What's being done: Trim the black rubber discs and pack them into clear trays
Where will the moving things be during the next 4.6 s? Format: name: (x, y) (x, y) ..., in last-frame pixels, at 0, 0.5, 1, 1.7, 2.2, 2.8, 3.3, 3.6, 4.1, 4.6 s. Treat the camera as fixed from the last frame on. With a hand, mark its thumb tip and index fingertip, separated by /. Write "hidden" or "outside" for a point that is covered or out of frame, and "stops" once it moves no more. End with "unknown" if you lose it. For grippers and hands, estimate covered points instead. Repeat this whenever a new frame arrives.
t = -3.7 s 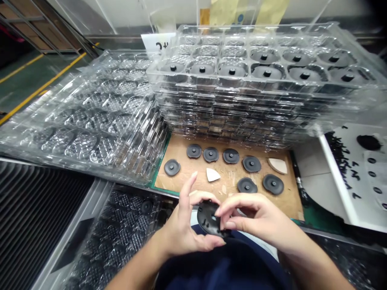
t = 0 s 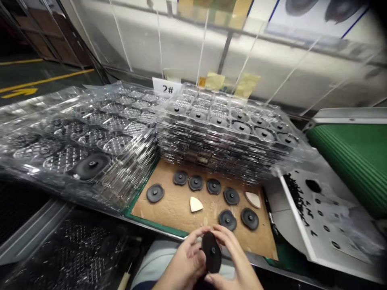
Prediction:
black rubber disc: (212, 251) (168, 199) (174, 190) (180, 191) (183, 196) (189, 195) (190, 193) (190, 194) (191, 197) (190, 197)
white triangular sponge pad: (195, 205) (194, 206) (183, 197) (193, 182) (203, 200) (201, 207) (199, 207) (199, 210) (199, 189) (199, 201)
left hand: (203, 255)/(210, 229) (157, 199)/(164, 190) (171, 193)/(168, 182) (173, 196)/(173, 183) (176, 198)/(182, 184) (188, 200)/(183, 183) (193, 203)/(179, 185) (192, 203)/(180, 185) (193, 204)/(182, 186) (191, 207)/(183, 187)
right hand: (207, 280)/(210, 233) (191, 212)/(194, 202) (189, 201)/(180, 192) (199, 195)/(189, 190) (207, 204)/(195, 199) (207, 211)/(195, 202) (206, 211)/(196, 203) (205, 211)/(195, 203) (200, 205)/(190, 196) (199, 208)/(190, 197)

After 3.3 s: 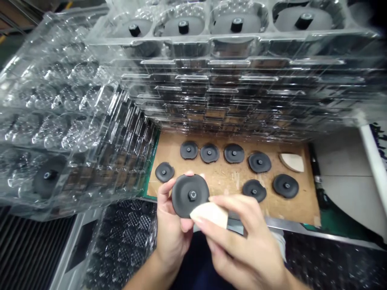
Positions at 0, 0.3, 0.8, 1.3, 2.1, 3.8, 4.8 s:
black rubber disc: (191, 196) (192, 199) (196, 198) (192, 203) (198, 199) hidden (204, 198)
white triangular sponge pad: (209, 216) (209, 221) (204, 190) (206, 212) (203, 198) hidden (231, 192)
left hand: (196, 220)/(174, 182) (193, 223)/(176, 182) (199, 213)/(180, 180) (193, 228)/(181, 183) (190, 203)/(192, 174) unknown
right hand: (222, 214)/(204, 207) (220, 214)/(203, 207) (209, 213)/(192, 202) (210, 215)/(191, 204) (216, 204)/(207, 189) (204, 203)/(185, 204) (231, 199)/(222, 176)

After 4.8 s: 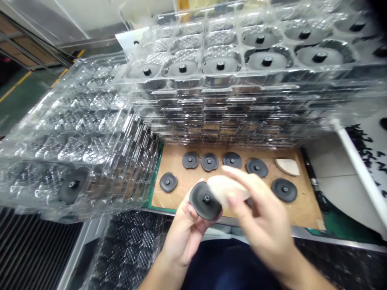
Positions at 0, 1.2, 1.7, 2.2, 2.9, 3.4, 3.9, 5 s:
black rubber disc: (206, 201) (211, 226) (212, 229) (212, 233) (196, 213) (204, 205) (204, 190) hidden
white triangular sponge pad: (226, 190) (239, 212) (220, 211) (211, 220) (198, 233) (217, 196) hidden (197, 229)
left hand: (194, 205)/(201, 182) (204, 230)/(214, 199) unknown
right hand: (228, 198)/(219, 179) (241, 204)/(232, 198) (226, 221)/(204, 222) (220, 219)/(198, 222) (196, 228)/(180, 223) (229, 200)/(214, 197) (216, 164)/(200, 168) (209, 236)/(186, 235)

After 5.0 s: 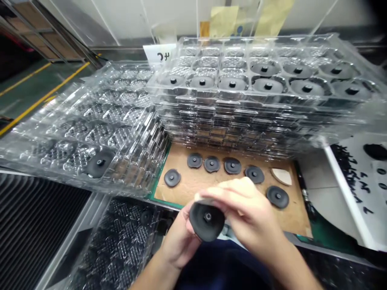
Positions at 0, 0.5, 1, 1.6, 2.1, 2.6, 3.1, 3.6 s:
black rubber disc: hidden (201, 209) (200, 204) (209, 209) (205, 210) (202, 208) (218, 210) (220, 216)
white triangular sponge pad: (204, 200) (205, 209) (205, 217) (208, 192) (243, 201) (227, 195) (214, 190) (214, 190)
right hand: (214, 204)/(195, 204) (219, 206)/(213, 205) (203, 214)/(191, 207) (227, 193)/(208, 192) (246, 200)/(239, 193) (216, 187)/(208, 185) (237, 199)/(229, 194) (230, 229)/(229, 220)

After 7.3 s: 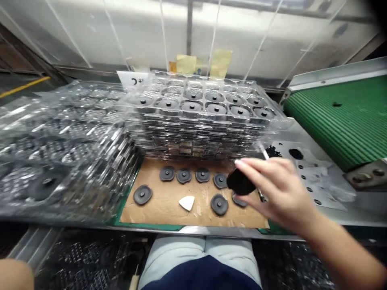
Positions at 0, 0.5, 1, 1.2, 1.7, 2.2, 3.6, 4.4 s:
black rubber disc: (241, 181) (191, 222) (190, 205) (186, 210) (156, 192) (156, 193) (161, 183) (178, 205)
white triangular sponge pad: (187, 203) (187, 203) (187, 203) (187, 203) (186, 205) (174, 191) (175, 198) (175, 187)
right hand: (238, 193)/(240, 164) (185, 233)/(186, 203) (196, 205)/(180, 206) (192, 202)/(178, 206) (185, 206)/(184, 202) (171, 202)/(162, 195) (178, 202)/(169, 192) (180, 195)/(169, 192)

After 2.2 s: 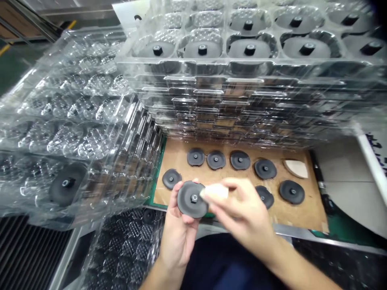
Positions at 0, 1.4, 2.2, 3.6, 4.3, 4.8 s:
black rubber disc: (193, 199) (200, 189) (226, 220) hidden (210, 204) (222, 220)
white triangular sponge pad: (215, 193) (220, 210) (223, 200) hidden (226, 195) (216, 196)
left hand: (192, 214)/(182, 185) (195, 202)/(185, 172) (235, 224)/(227, 194) unknown
right hand: (214, 212)/(201, 202) (228, 221)/(213, 206) (236, 220)/(218, 213) (248, 241)/(222, 242) (229, 196)/(223, 191) (229, 218)/(210, 206)

